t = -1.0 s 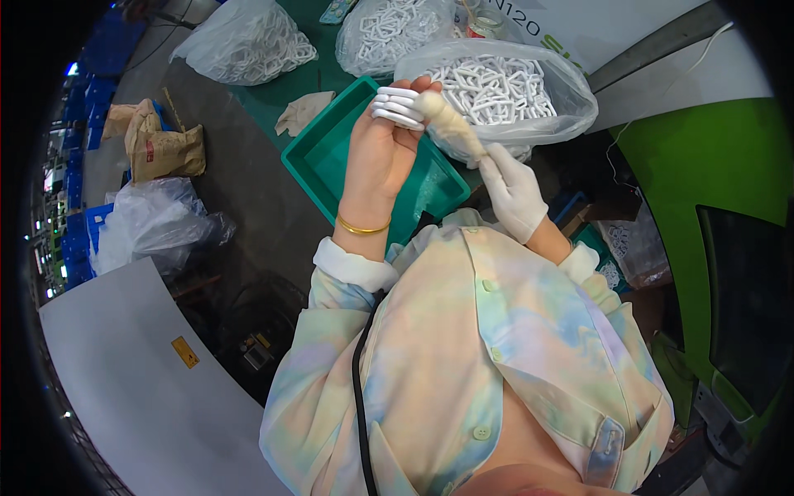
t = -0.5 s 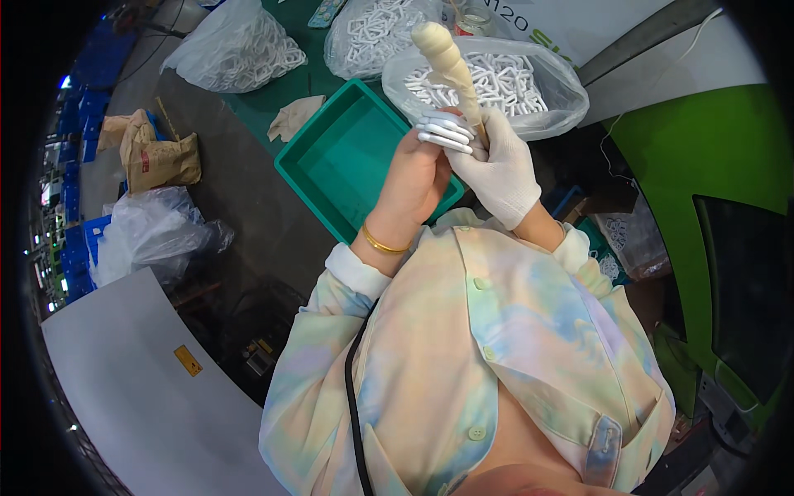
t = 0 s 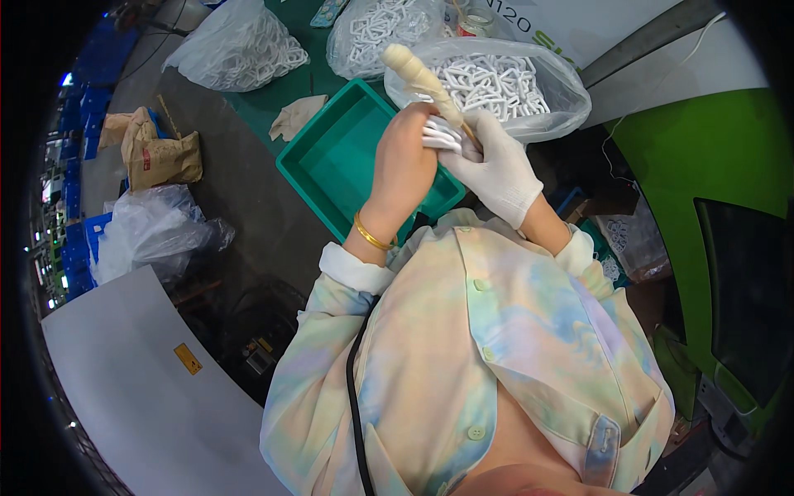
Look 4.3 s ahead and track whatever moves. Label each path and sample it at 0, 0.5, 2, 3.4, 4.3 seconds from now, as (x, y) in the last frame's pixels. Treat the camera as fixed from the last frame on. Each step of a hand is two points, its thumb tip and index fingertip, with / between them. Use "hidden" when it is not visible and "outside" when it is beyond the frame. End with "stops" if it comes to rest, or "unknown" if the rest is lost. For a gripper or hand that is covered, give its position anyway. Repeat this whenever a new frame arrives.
cream cloth-wrapped stick tool: (431, 87) (432, 144) (468, 105) (584, 87) (479, 23)
bunch of white plastic rings: (442, 134) (394, 119) (417, 123) (454, 66) hidden
left hand: (429, 134)/(442, 116) (407, 110)/(421, 102) (426, 114)/(447, 82) (457, 61)/(472, 35) (319, 195)/(292, 181)
right hand: (453, 151)/(463, 132) (478, 166)/(476, 159) (502, 143)/(497, 148) (588, 132)/(572, 137) (511, 65)/(506, 58)

